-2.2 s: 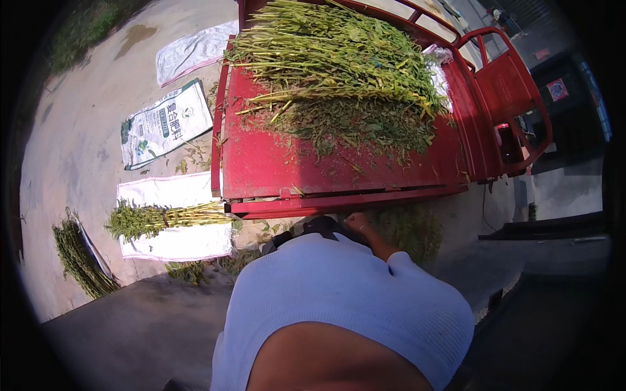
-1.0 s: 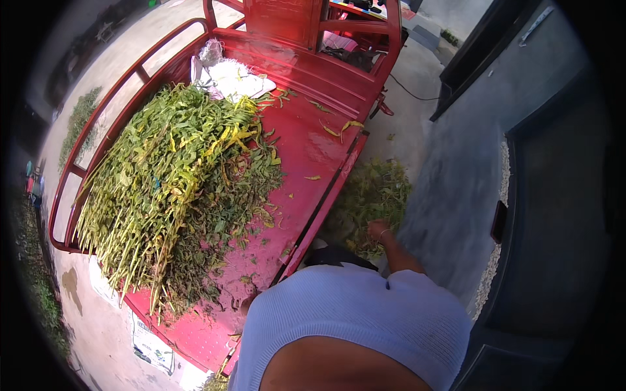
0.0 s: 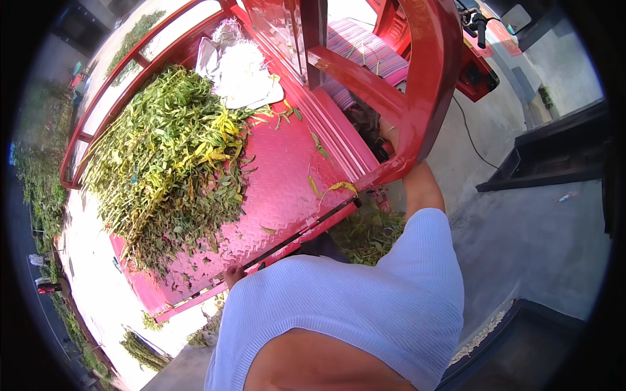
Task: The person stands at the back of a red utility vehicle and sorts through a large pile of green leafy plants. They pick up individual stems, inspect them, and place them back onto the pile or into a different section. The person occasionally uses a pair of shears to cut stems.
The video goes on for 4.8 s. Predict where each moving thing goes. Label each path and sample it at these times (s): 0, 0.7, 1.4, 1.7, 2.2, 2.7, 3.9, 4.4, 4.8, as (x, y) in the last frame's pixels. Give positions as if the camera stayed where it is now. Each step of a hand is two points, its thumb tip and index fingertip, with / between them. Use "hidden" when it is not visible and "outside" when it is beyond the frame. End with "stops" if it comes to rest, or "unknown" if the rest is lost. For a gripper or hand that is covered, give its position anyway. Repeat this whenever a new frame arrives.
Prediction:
bundle of brown cloth strips: (366, 121) (423, 164) (360, 275) (369, 292) (376, 254) (389, 241) (374, 102) (355, 114) (355, 114)
single brown cloth strip: hidden hidden hidden (339, 243) (308, 240) (279, 243) (169, 285) (182, 269) (187, 266)
left hand: (240, 266)/(241, 269) (249, 259)/(248, 261) (355, 234)/(364, 242) (329, 230)/(333, 231) (277, 219)/(275, 227) (229, 219)/(231, 224) (134, 290)/(140, 274) (147, 265)/(155, 268) (155, 256)/(162, 266)
right hand: (378, 127)/(380, 125) (439, 154)/(434, 150) (375, 282)/(366, 269) (378, 299)/(376, 280) (383, 259)/(387, 251) (405, 249)/(409, 242) (374, 97)/(376, 93) (456, 165)/(454, 160) (213, 269)/(206, 258)

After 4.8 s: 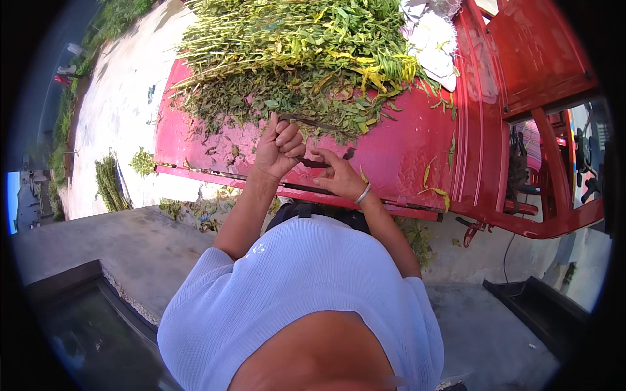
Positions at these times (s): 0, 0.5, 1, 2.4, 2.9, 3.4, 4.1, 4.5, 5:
single brown cloth strip: (305, 154) (241, 158) (246, 139) (241, 121) stops
bunch of yellowish sesame stalks: (308, 62) (308, 62) (308, 62) (248, 83) (271, 134) (269, 145) (266, 145) (256, 138) (213, 124)
thin sesame stalk: hidden hidden hidden hidden hidden hidden (289, 83) (280, 87) (248, 78)
left hand: (269, 112)/(273, 130) (197, 177)/(202, 181) (242, 192)/(241, 185) (155, 108)/(161, 98) (167, 121)/(172, 119) (185, 134)/(192, 135) (198, 132)/(202, 133) (205, 140)/(209, 144) (197, 118)/(204, 120)
right hand: (319, 178)/(318, 161) (282, 131)/(288, 130) (260, 96)/(267, 93) (255, 66)/(243, 54) (235, 125)/(227, 108) (298, 127)/(316, 122) (355, 144)/(359, 151) (284, 90)/(289, 82) (261, 73)/(256, 68)

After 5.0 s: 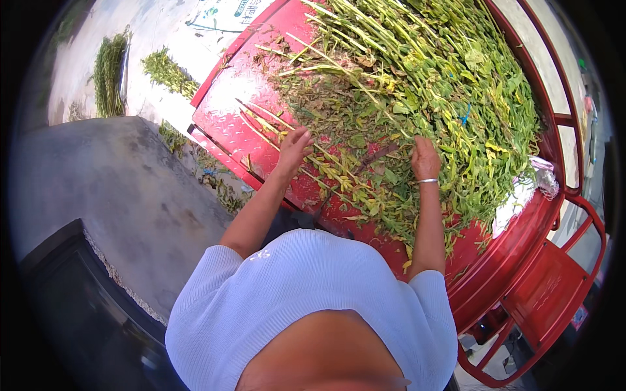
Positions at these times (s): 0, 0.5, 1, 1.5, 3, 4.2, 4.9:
thin sesame stalk: (386, 115) (330, 156) (335, 162) (335, 160) hidden hidden hidden
bunch of green sesame stalks: hidden hidden hidden (429, 104) (383, 147) (360, 147) (355, 161)
left hand: (306, 132)/(307, 129) (302, 147)/(301, 145) (309, 176)/(309, 163) (308, 172)/(307, 158) (305, 115)/(323, 112) (294, 104)/(308, 103) (313, 118)/(320, 122)
right hand: (416, 149)/(415, 139) (344, 195)/(343, 188) (347, 198)/(348, 189) (435, 118)/(459, 100) (422, 178)/(431, 168) (381, 155)/(391, 147) (416, 136)/(418, 127)

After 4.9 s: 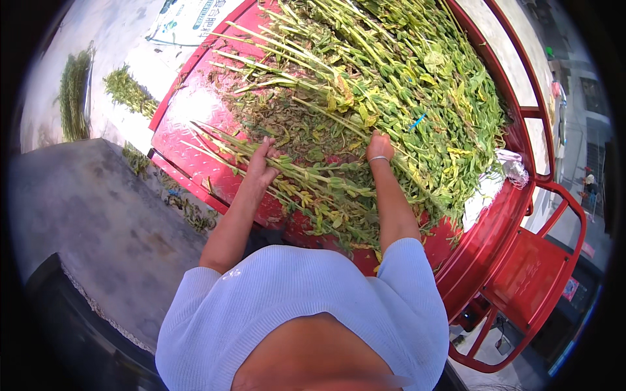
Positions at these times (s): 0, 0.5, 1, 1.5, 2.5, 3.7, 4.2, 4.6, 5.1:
bunch of green sesame stalks: (313, 177) (328, 186) (336, 191) (379, 262) (293, 200) stops
green sesame stalk: (372, 140) (360, 164) (347, 208) (399, 285) (297, 204) hidden hidden hidden hidden
pair of long leafy sesame stalks: hidden hidden hidden hidden (349, 101) (343, 92) (322, 95) (316, 127) (322, 168)
handful of wilted leaves: hidden hidden hidden hidden hidden hidden hidden (320, 152) (313, 213)
left hand: (267, 137)/(275, 140) (301, 157)/(312, 142) (332, 201)/(341, 167) (331, 257)/(341, 249) (226, 141)/(239, 146) (233, 158)/(221, 155) (234, 72)/(243, 70) (220, 129)/(235, 118) (224, 178)/(234, 198)
right hand: (374, 143)/(376, 133) (372, 168)/(379, 165) (364, 213)/(360, 196) (390, 266)/(374, 238) (343, 242)/(334, 237) (337, 97)/(342, 83) (334, 127)/(337, 121) (326, 150)/(330, 134) (321, 206)/(317, 206)

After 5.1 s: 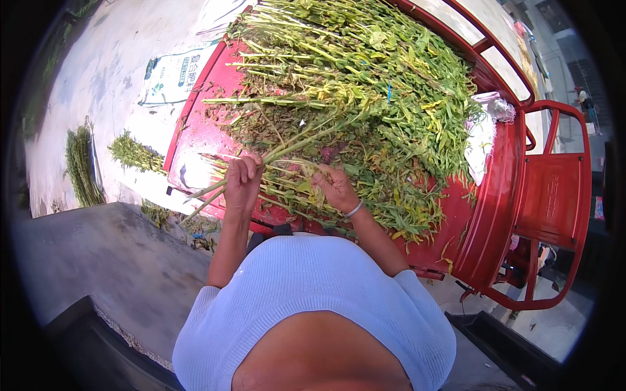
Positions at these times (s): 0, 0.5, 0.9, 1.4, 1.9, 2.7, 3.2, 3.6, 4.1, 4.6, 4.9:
pair of long leafy sesame stalks: (308, 140) (325, 173) (330, 180) (332, 176) (337, 184) (335, 183) (321, 188) (341, 169) (396, 147) (489, 212) (460, 197)
handful of wilted leaves: (313, 181) (348, 148) (366, 131) (373, 175) (353, 177) (326, 200) (307, 207) (289, 201) hidden hidden hidden
left hand: (232, 161)/(243, 179) (280, 228)/(264, 227) (294, 236)/(273, 233) (291, 225)/(270, 225) (306, 231)/(280, 226) (312, 222)/(287, 224) (330, 223)/(302, 223) (292, 192)/(281, 201) (212, 92)/(230, 129) (111, 149)/(152, 221) (121, 172)/(152, 229)
right hand: (317, 172)/(316, 176) (361, 132)/(380, 108) (369, 138)/(377, 135) (375, 165)/(376, 168) (347, 158)/(342, 161) (323, 199)/(321, 186) (301, 242)/(307, 212) (293, 246)/(284, 227) (390, 293)/(397, 291) (423, 188)/(423, 167) (425, 184)/(407, 152)

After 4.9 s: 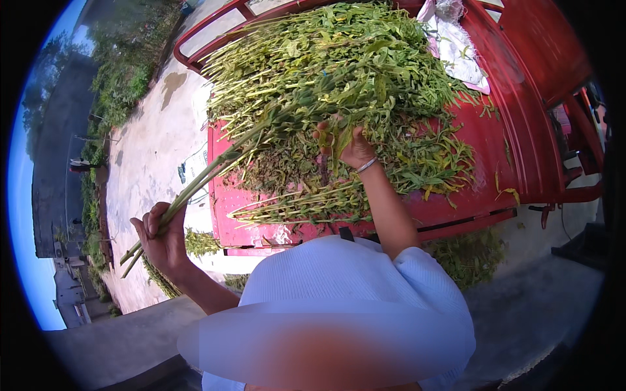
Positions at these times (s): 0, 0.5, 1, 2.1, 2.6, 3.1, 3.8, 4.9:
pair of long leafy sesame stalks: (289, 115) (311, 129) (332, 148) (362, 197) (351, 204) (362, 209) (365, 218) (365, 218)
few green leaves: (340, 139) (318, 164) (402, 122) (488, 175) (480, 235) hidden hidden hidden
long thick sesame stalk: (308, 119) (308, 119) (308, 119) (308, 119) (308, 119) (308, 119) (304, 136) (310, 194)
left hand: (132, 216)/(150, 238) (182, 193)/(195, 213) (188, 202)/(203, 223) (249, 204)/(256, 211) (243, 209)/(249, 214) (259, 214)/(262, 217) (247, 190)/(256, 191) (214, 203)/(224, 204)
right hand: (360, 127)/(333, 114) (309, 173)/(319, 183) (401, 114)/(398, 112) (504, 181)/(499, 184) (473, 226)/(473, 234) (440, 252)/(449, 246) (332, 129)/(331, 119) (345, 203)/(348, 181)

